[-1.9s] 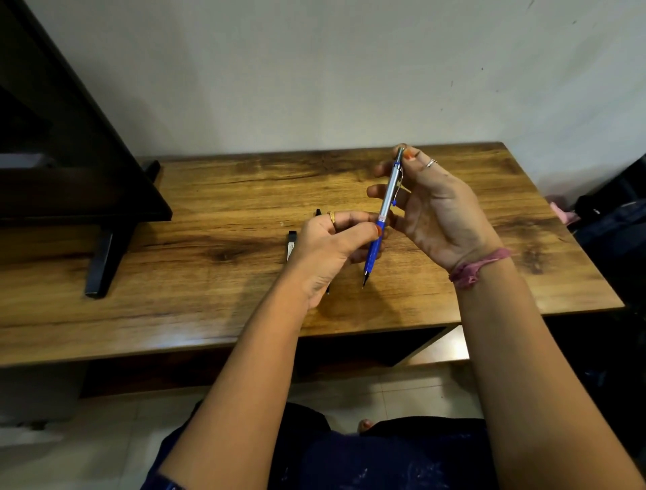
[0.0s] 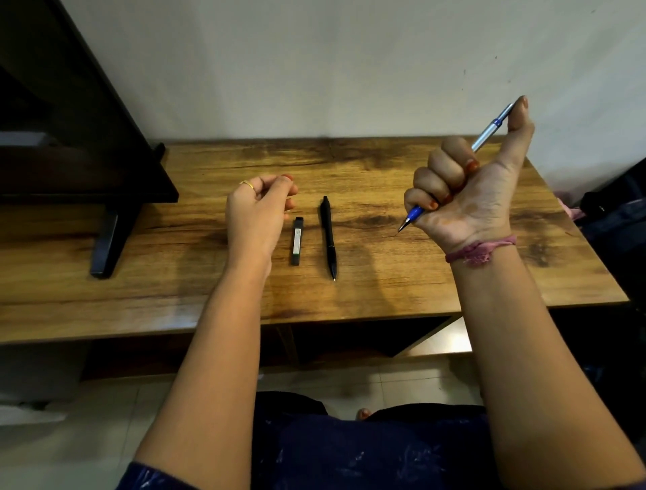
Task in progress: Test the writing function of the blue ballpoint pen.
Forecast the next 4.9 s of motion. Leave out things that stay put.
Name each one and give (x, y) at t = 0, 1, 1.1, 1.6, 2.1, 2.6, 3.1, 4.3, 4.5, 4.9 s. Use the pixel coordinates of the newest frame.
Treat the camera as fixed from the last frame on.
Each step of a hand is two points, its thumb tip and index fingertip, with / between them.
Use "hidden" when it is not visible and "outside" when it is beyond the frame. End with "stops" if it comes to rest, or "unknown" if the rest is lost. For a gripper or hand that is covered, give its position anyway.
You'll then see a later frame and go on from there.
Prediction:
blue and silver mechanical pencil: (459, 166) (457, 171) (457, 171) (454, 172) (442, 178) (399, 194) (373, 219) (392, 198) (414, 179) (447, 174)
right hand: (519, 110)/(473, 169) (513, 114)/(477, 174) (512, 114)/(478, 174) (510, 115)/(476, 174) (492, 127)/(453, 163) (397, 173)/(397, 175) (365, 199)/(366, 202) (393, 179)/(383, 177) (440, 140)/(416, 161) (501, 124)/(464, 175)

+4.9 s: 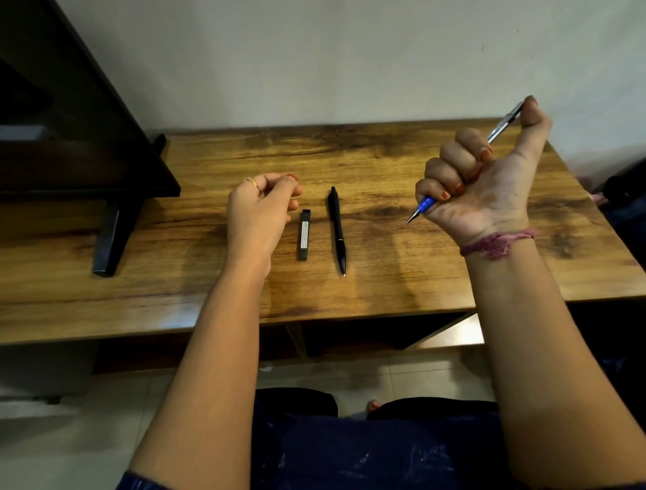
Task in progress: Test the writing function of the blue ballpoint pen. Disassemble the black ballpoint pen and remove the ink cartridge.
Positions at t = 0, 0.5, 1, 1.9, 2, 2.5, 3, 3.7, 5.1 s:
blue and silver mechanical pencil: (466, 162) (465, 163) (466, 162) (381, 211) (376, 220) (371, 228) (374, 231) (369, 233) (369, 233)
black mechanical pencil: (338, 230) (338, 230) (338, 230) (338, 230) (338, 230) (338, 230) (338, 230) (340, 228) (347, 197)
black pencil end cap: (333, 190) (333, 190) (333, 190) (333, 190) (333, 190) (333, 190) (333, 190) (331, 185) (366, 136)
left hand: (288, 176)/(297, 173) (286, 176)/(295, 173) (286, 176)/(295, 173) (285, 175)/(294, 173) (285, 176)/(293, 174) (284, 176)/(293, 175) (284, 178)/(291, 175) (280, 178)/(288, 175) (353, 218)/(353, 211)
right hand: (528, 104)/(485, 161) (532, 103)/(489, 163) (530, 103)/(490, 164) (376, 193)/(377, 195) (370, 199)/(374, 199) (365, 209)/(369, 208) (365, 208)/(371, 208) (333, 214)/(345, 219) (365, 137)/(359, 134)

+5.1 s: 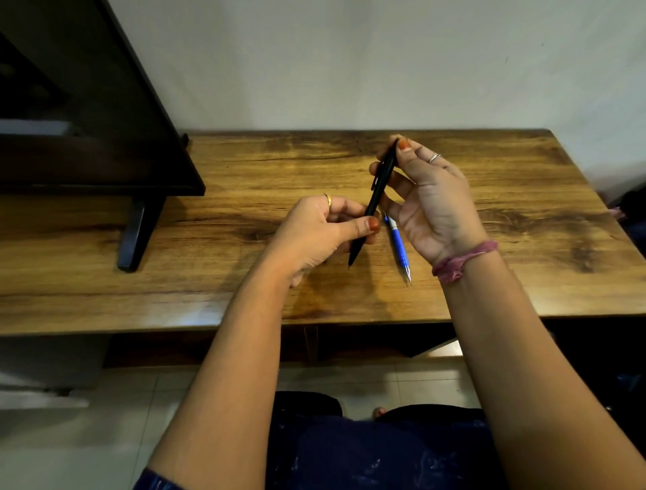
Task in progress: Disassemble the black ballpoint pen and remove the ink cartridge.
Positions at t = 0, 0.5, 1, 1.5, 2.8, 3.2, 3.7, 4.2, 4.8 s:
black mechanical pencil: (373, 203) (372, 203) (372, 202) (376, 205) (336, 194) (360, 205) (365, 211) (364, 219) (335, 191)
black pencil end cap: (396, 143) (394, 142) (395, 139) (396, 143) hidden (369, 231) stops
tiny pencil eraser plug: hidden hidden hidden hidden (343, 133) (375, 145) hidden hidden (375, 232)
left hand: (377, 224)/(377, 217) (371, 225)/(376, 218) (368, 222)/(380, 216) (375, 222)/(384, 216) (346, 207)/(343, 197) (364, 222)/(368, 215) (367, 232)/(369, 221) (360, 238)/(369, 226) (343, 206)/(338, 195)
right hand: (393, 145)/(388, 142) (388, 147)/(386, 139) (391, 144)/(386, 136) (394, 145)/(389, 137) (368, 220)/(376, 221) (372, 163)/(369, 162) (384, 157)/(379, 149) (404, 140)/(406, 131) (378, 226)/(373, 223)

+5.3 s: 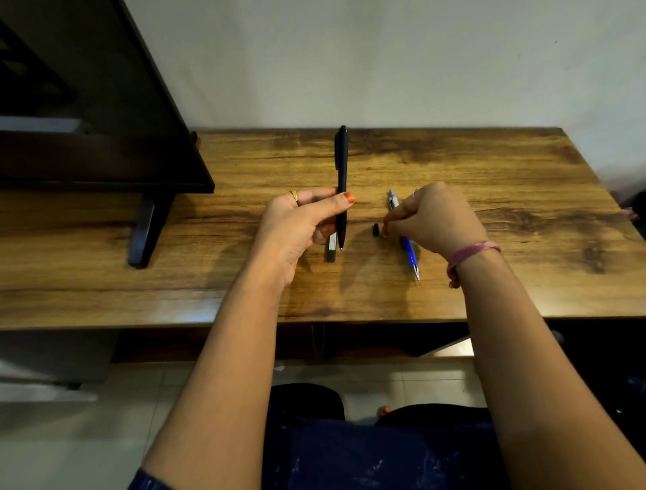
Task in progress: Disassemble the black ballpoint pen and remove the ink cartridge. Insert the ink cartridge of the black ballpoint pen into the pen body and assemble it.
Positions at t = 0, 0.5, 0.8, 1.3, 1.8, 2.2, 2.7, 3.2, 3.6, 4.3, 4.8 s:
black mechanical pencil: (342, 187) (341, 180) (355, 211) (362, 229) stops
slim lead refill case: (331, 245) (331, 245) (331, 245) (331, 245) (337, 222) (342, 205) (321, 185) (351, 183) (368, 191) (369, 197) (366, 199)
square black lead case cap: hidden hidden (334, 215) (334, 215) (341, 207) (359, 186) (348, 223) (338, 256) stops
left hand: (354, 200)/(346, 193) (353, 190)/(345, 186) (311, 169)/(306, 165) (329, 210)/(322, 207) (342, 221)/(333, 217) (353, 204)/(347, 191) (328, 182)/(320, 173) (332, 191)/(340, 169) (339, 198)/(349, 187) stops
right hand: (383, 225)/(384, 218) (339, 227)/(348, 224) (354, 249)/(364, 250) (359, 253)/(380, 256) (363, 196)/(359, 198) (364, 178)/(361, 182) (338, 234)/(334, 232) (369, 203)/(356, 193) (373, 202)/(364, 189) stops

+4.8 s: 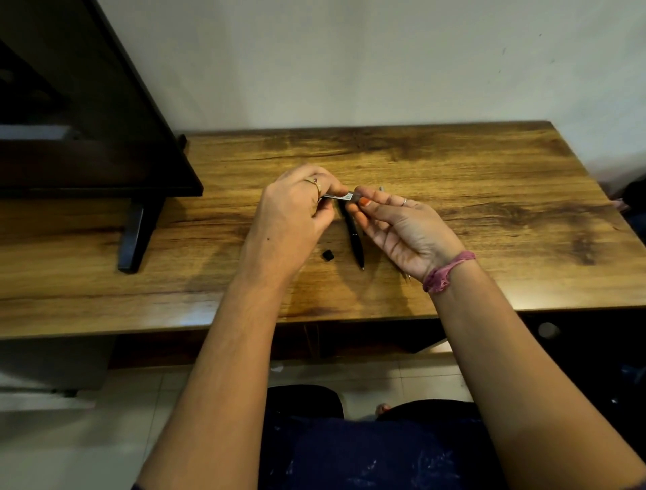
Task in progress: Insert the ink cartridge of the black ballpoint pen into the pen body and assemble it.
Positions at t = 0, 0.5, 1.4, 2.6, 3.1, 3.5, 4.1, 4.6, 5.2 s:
black mechanical pencil: (353, 231) (353, 231) (353, 231) (353, 231) (353, 231) (353, 231) (353, 228) (358, 209) (377, 178)
slim lead refill case: (337, 197) (338, 198) (341, 194) (334, 201) (307, 227) (307, 237) hidden hidden hidden
thin pencil lead: hidden hidden (371, 173) (374, 164) (377, 165) (388, 160) (415, 166) (419, 143) (426, 104)
left hand: (327, 199)/(339, 186) (329, 200)/(342, 189) (341, 205)/(338, 174) (341, 215)/(334, 190) (322, 242)/(308, 227) (322, 223)/(309, 222) (358, 211)/(344, 225) (363, 199)/(356, 208) (377, 189)/(376, 174)
right hand: (360, 205)/(354, 191) (363, 206)/(355, 193) (377, 168)/(379, 158) (399, 148)/(408, 128) (403, 156)/(412, 137) (413, 153)/(421, 134) (438, 158)/(445, 140) (440, 149)/(448, 127) (463, 82)/(471, 52)

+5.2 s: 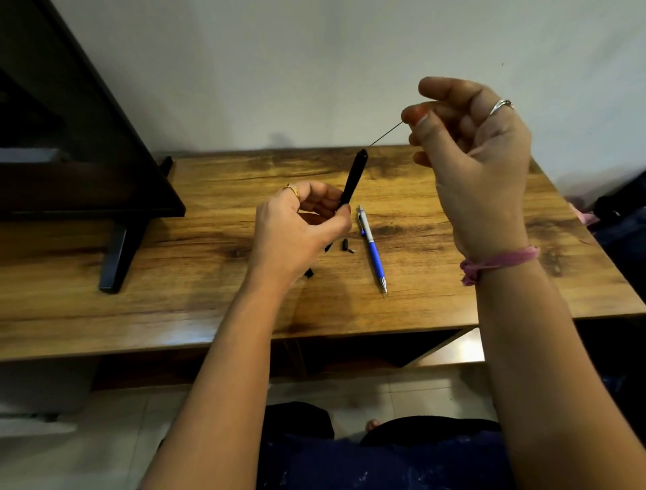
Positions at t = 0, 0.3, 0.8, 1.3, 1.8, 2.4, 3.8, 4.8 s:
black mechanical pencil: (345, 200) (346, 198) (348, 194) (351, 189) (354, 191) (354, 190) (331, 253) (331, 255)
thin pencil lead: (388, 132) (387, 132) (394, 124) (399, 118) (400, 123) hidden hidden hidden
left hand: (349, 208)/(347, 195) (351, 207)/(347, 190) (352, 202)/(347, 184) (354, 200)/(350, 183) (355, 203)/(352, 182) (354, 200)/(350, 182) (264, 177)/(265, 175) (299, 238)/(281, 243)
right hand: (419, 113)/(425, 86) (410, 106)/(416, 77) (424, 92)/(434, 67) (428, 86)/(439, 62) (428, 95)/(430, 70) (417, 114)/(407, 85) (331, 256)/(339, 257) (320, 255)/(308, 252)

